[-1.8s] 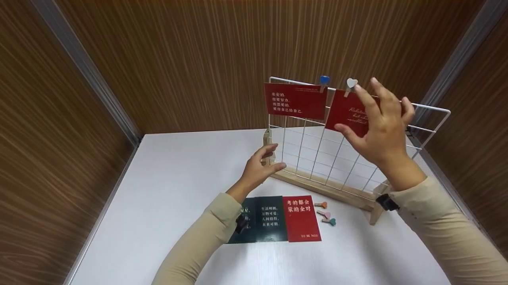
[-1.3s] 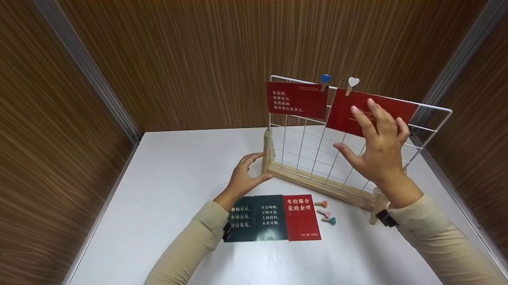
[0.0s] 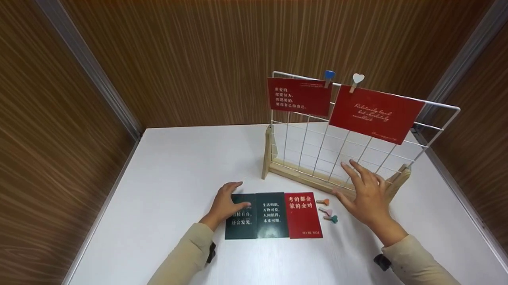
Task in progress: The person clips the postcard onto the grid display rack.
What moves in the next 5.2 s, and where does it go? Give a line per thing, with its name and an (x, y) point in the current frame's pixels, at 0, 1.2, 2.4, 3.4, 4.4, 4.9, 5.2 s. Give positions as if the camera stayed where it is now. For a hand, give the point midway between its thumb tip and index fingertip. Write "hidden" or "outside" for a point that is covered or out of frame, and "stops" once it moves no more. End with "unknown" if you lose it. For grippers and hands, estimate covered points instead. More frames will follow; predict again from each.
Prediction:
dark green postcard with three lines of text: (241, 216) (241, 216) (241, 217) (240, 215) (238, 201) (250, 194) (261, 190)
wooden clip with green heart: (332, 219) (332, 219) (333, 217) (334, 211) (331, 197) (335, 185) (338, 176)
left hand: (251, 191) (245, 197) (243, 196) (239, 194) (237, 181) (250, 174) (261, 169)
right hand: (341, 176) (337, 210) (338, 213) (338, 211) (337, 193) (341, 183) (346, 174)

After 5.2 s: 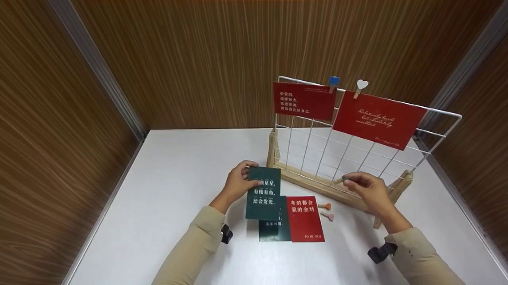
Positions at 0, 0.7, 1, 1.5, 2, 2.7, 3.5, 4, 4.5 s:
dark green postcard with three lines of text: (264, 193) (285, 191) (294, 190) (314, 185) (331, 180) (351, 176) (370, 175) (377, 176) (380, 175)
wooden clip with green heart: (341, 180) (345, 168) (349, 164) (363, 158) (373, 155) (391, 155) (409, 157) (409, 156) (405, 155)
left hand: (265, 172) (288, 170) (297, 169) (318, 163) (336, 157) (355, 153) (373, 153) (383, 154) (386, 155)
right hand: (348, 178) (353, 167) (359, 164) (372, 158) (384, 153) (404, 151) (423, 154) stops

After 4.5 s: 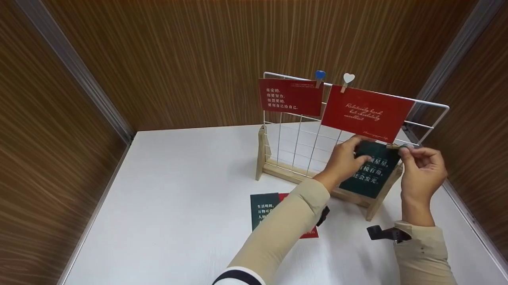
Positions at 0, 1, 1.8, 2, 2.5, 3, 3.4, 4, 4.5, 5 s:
left hand: (375, 148) (376, 147) (376, 147) (376, 146) (375, 146) (372, 143) (372, 145) (369, 150) (360, 158) (342, 169)
right hand: (410, 146) (406, 145) (408, 146) (406, 145) (405, 145) (404, 145) (404, 143) (406, 148) (402, 153) (377, 162)

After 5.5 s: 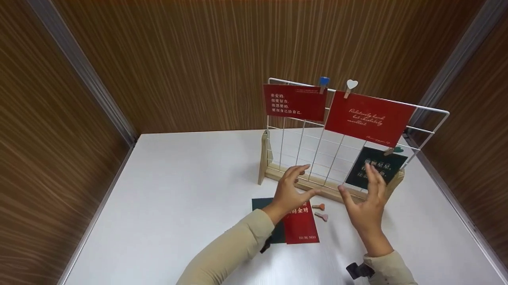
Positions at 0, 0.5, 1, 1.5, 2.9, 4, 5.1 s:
wooden clip with pink heart: (321, 216) (321, 216) (321, 216) (321, 216) (321, 216) (322, 212) (322, 206)
left hand: (320, 176) (297, 180) (278, 189) (269, 195) (264, 201) (264, 201) (259, 199)
right hand: (356, 175) (340, 181) (328, 192) (325, 203) (326, 216) (328, 212) (328, 201)

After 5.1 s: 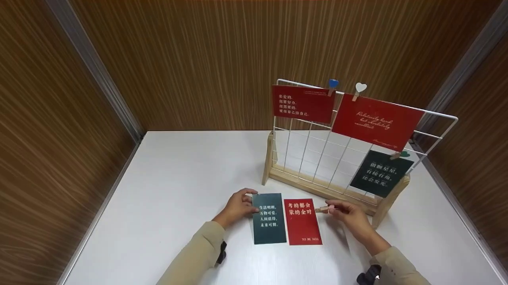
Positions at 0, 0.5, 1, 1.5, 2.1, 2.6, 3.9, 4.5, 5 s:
dark green postcard with four lines of text: (269, 219) (269, 212) (287, 201) (302, 192) (319, 180) (331, 170) (337, 159) stops
wooden clip with pink heart: (326, 207) (329, 197) (334, 184) (339, 173) (347, 162) (353, 152) (356, 142) stops
left hand: (263, 199) (264, 193) (281, 180) (297, 171) (314, 158) (326, 148) (334, 139) stops
right hand: (332, 204) (336, 194) (340, 182) (348, 170) (357, 158) (365, 149) (369, 139) stops

